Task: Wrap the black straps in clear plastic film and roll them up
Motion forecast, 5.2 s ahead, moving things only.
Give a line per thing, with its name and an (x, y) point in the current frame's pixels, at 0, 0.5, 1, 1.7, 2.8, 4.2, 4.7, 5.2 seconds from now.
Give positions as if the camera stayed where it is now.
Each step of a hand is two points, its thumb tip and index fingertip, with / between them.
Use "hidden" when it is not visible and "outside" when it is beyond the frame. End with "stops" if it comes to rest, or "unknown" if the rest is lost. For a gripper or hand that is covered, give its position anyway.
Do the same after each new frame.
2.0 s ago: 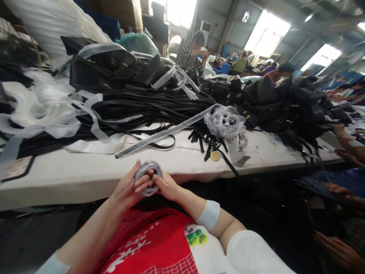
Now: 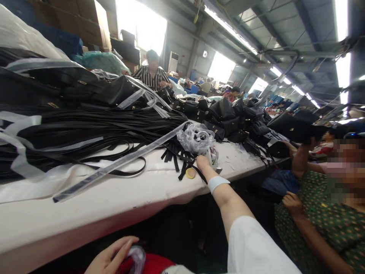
black strap in clear film: hidden (131, 271) (128, 269) outside outside (130, 250) (133, 237) (136, 224)
white paper strip: hidden hidden hidden (135, 264) (126, 246) (129, 238) (134, 231) (139, 224)
right hand: (195, 162)/(197, 160) (196, 164)/(199, 162) (197, 162)/(200, 161) (141, 266)/(150, 265) (129, 241)/(127, 249) (207, 173)/(204, 169) (220, 169)/(218, 171) (185, 186)/(182, 190)

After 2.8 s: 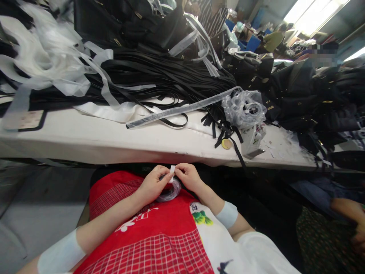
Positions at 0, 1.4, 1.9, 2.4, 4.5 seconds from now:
black strap in clear film: (169, 190) (175, 177) (178, 170) (182, 163) (266, 98)
white paper strip: (172, 173) (175, 169) (179, 166) (183, 163) hidden
left hand: (173, 173)/(172, 180) (179, 167)/(176, 164) unknown
right hand: (174, 171)/(172, 175) (252, 147)/(249, 143) (263, 149)/(258, 150) (226, 150)/(220, 153) (256, 106)/(260, 103)

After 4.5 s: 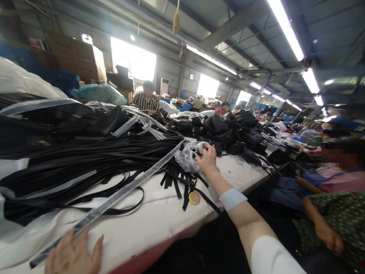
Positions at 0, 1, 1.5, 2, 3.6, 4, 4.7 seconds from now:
black strap in clear film: (125, 190) (151, 245) outside outside outside outside outside
right hand: (198, 157)/(200, 153) (162, 198)/(159, 181) outside outside outside outside (108, 262)/(108, 253)

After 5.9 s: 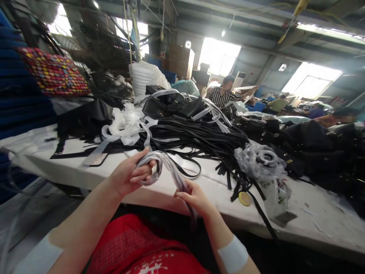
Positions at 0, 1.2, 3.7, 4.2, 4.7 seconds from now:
black strap in clear film: (157, 164) (159, 161) hidden hidden (184, 237)
bare black strap: (260, 212) (260, 212) (231, 188) (230, 198) (230, 198)
left hand: (147, 153)/(153, 166) (149, 150)/(160, 156) unknown
right hand: (178, 195)/(178, 190) (176, 203)/(172, 206) (228, 171)/(231, 171) (245, 176)/(245, 176) (246, 167)/(244, 164)

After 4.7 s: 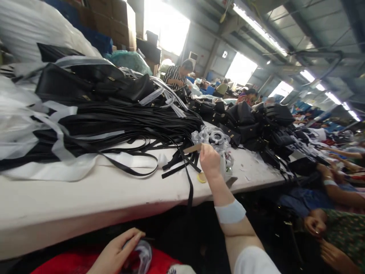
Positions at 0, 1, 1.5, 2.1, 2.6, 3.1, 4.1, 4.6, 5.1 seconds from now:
black strap in clear film: (140, 257) outside outside outside outside outside outside outside outside
white paper strip: (192, 149) (136, 196) (136, 196) (136, 196) (135, 196) (140, 186) (139, 191) (140, 191) (146, 178)
left hand: (143, 236)/(146, 241) (136, 243)/(139, 251) (136, 243)/(139, 250) (136, 244)/(137, 252) (135, 245)/(138, 252) (135, 245)/(138, 253) (137, 241)/(140, 248) (135, 244)/(139, 250) (132, 244)/(138, 246)
right hand: (201, 152)/(199, 149) (143, 197)/(146, 197) (142, 197)/(146, 198) (146, 192)/(147, 194) (143, 198)/(147, 197) (151, 188)/(150, 189) (150, 193)/(151, 195) (153, 192)/(151, 194) (154, 185)/(154, 182)

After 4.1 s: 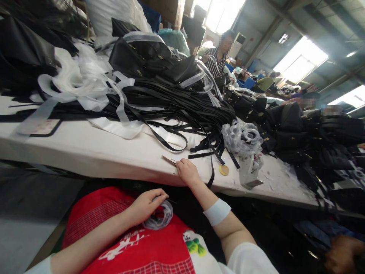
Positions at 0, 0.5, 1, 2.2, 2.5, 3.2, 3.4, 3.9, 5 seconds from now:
white paper strip: (170, 161) (170, 161) (180, 152) (160, 203) (161, 203) (168, 201) (166, 203) (169, 204) hidden
left hand: (168, 196)/(167, 202) (167, 197)/(167, 203) (164, 196)/(165, 200) (163, 194)/(166, 200) (164, 197)/(167, 202) (167, 202)/(165, 206) (167, 203)/(164, 207) (172, 204)/(167, 197) unknown
right hand: (178, 166)/(178, 167) (180, 166)/(178, 167) (186, 159)/(185, 158) (167, 212)/(162, 203) (165, 206)/(165, 202) (167, 197)/(167, 196) (171, 192)/(167, 197) (170, 203)/(168, 201) (252, 177)/(252, 171)

